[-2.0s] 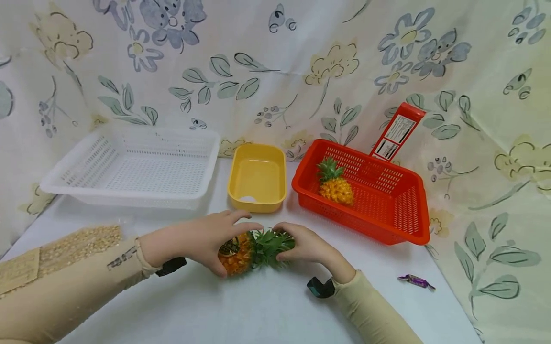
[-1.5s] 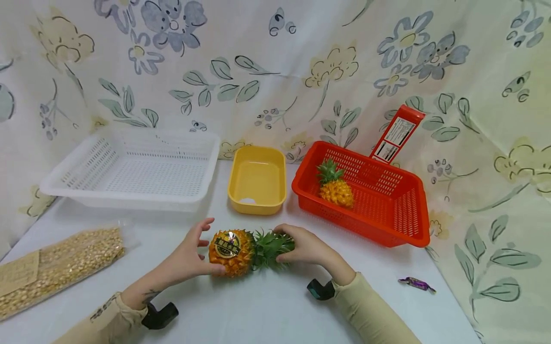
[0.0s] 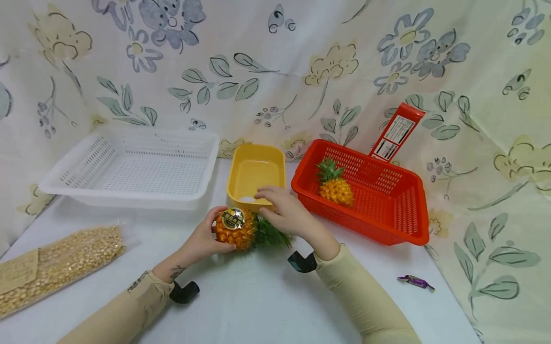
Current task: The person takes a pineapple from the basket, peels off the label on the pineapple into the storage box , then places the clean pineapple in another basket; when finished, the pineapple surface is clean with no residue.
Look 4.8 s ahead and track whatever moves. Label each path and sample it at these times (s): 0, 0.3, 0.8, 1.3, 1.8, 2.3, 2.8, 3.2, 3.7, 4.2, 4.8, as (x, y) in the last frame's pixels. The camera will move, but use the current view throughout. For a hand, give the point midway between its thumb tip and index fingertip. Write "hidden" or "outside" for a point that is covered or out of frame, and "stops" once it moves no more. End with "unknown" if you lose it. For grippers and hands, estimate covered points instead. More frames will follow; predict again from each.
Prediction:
round black-and-gold label with white back: (233, 219) (231, 220) (231, 221) (234, 226) (242, 207) (253, 156) (246, 178) (241, 194) stops
left hand: (230, 228) (230, 229) (231, 229) (231, 230) (231, 230) (230, 230) (231, 230) (231, 229) (231, 229) (230, 230) (166, 214)
right hand: (255, 207) (233, 210) (233, 214) (240, 224) (251, 210) (261, 160) (264, 173) (268, 176) (245, 196) (235, 229) (237, 230)

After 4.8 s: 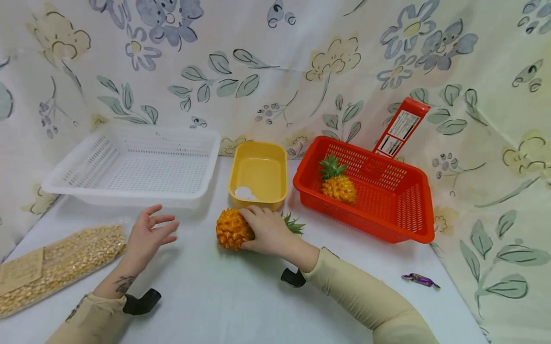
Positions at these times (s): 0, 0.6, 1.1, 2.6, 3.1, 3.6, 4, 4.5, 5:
larger pineapple with green crown: (241, 230) (239, 228) (231, 228) (255, 257) (248, 250) (250, 250) (259, 251) (266, 258) (266, 260)
left hand: (167, 213) (143, 195) stops
right hand: (238, 229) (231, 229) (221, 229) (244, 272) (234, 249) (241, 254) (253, 262) (259, 270) (264, 275)

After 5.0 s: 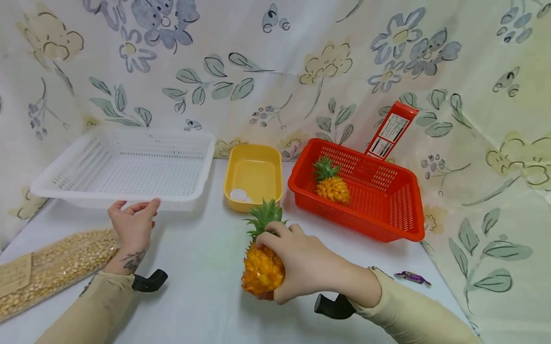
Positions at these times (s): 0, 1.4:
larger pineapple with green crown: (263, 260) (370, 201)
right hand: (262, 275) (363, 172)

